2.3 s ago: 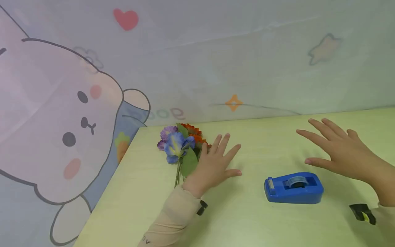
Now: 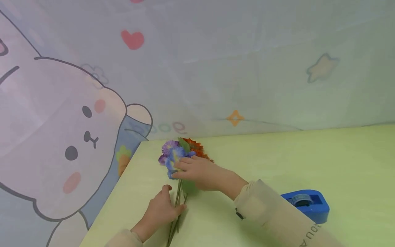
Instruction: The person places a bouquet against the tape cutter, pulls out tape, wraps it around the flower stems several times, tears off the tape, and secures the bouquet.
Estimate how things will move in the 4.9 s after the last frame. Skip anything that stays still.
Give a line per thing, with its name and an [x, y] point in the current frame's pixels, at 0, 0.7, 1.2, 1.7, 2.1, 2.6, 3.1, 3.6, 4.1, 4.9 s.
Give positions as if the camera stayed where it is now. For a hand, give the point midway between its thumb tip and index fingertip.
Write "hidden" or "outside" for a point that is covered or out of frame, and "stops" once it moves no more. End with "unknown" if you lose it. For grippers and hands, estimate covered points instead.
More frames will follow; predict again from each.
bouquet of artificial flowers: [183, 166] [185, 167] [185, 167] [185, 168] [188, 167] [194, 163] [202, 158] [215, 153] [215, 152] [228, 154]
left hand: [186, 191] [188, 207] [183, 210] [188, 210] [195, 202] [202, 199] [211, 197] [223, 196] [224, 196] [236, 199]
right hand: [190, 171] [184, 191] [185, 195] unknown

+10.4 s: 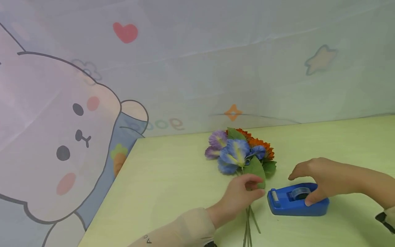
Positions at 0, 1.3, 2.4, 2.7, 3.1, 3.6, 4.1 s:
strip of clear tape: hidden hidden hidden hidden [295, 192] [286, 193] [263, 192]
left hand: [265, 182] [289, 189] [288, 190] [293, 188] [287, 191] [281, 190] [259, 188]
right hand: [293, 187] [297, 193] stops

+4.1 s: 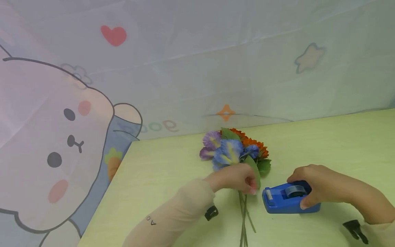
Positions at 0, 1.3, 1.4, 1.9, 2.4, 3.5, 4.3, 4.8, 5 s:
strip of clear tape: [258, 191] [241, 194] [241, 195] [243, 195] [244, 195] hidden hidden hidden hidden
left hand: [253, 187] [240, 189] [240, 189] [241, 189] [243, 190] [249, 191] stops

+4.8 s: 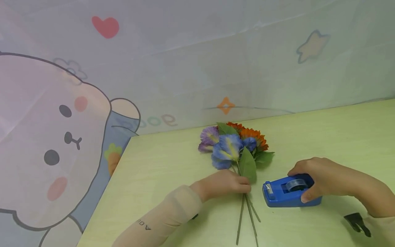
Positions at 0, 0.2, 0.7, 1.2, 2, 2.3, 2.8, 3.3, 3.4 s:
left hand: [246, 182] [245, 183] [245, 184] [249, 184] [239, 179] [238, 181] [242, 186] [245, 182] unknown
right hand: [292, 184] [294, 184] [295, 185] [294, 185] [292, 184] [275, 178] [257, 203] [253, 196] unknown

